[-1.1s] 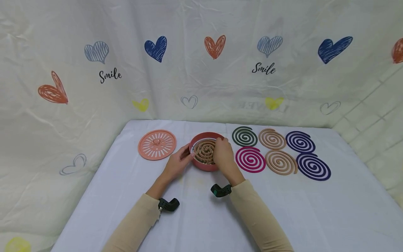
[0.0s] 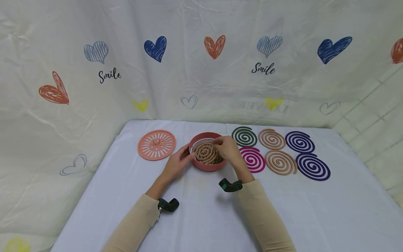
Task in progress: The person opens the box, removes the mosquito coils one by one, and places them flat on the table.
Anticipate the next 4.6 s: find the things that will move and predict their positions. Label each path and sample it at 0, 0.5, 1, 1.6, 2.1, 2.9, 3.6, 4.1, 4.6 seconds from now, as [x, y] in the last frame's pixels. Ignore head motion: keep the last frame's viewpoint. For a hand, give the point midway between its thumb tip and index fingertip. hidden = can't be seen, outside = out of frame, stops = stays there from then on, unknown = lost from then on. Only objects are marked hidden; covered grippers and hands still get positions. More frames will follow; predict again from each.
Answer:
tan spiral mosquito coil: [206, 152] [206, 152] [206, 153] [207, 148] [208, 148] [216, 146] [226, 147] [234, 151] [244, 158]
right hand: [219, 144] [217, 145] [216, 146] [219, 144] [223, 142] [230, 143] [241, 145] [250, 149] [259, 156]

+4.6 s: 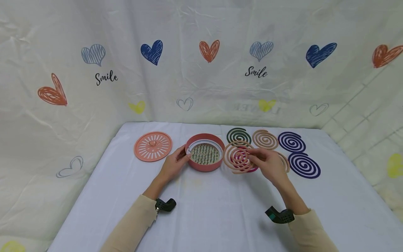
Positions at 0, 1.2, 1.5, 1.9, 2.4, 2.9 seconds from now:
tan spiral mosquito coil: [239, 157] [250, 179] [251, 184] [251, 187] stops
right hand: [253, 155] [265, 176] [266, 181] [265, 185] [264, 187] [264, 189]

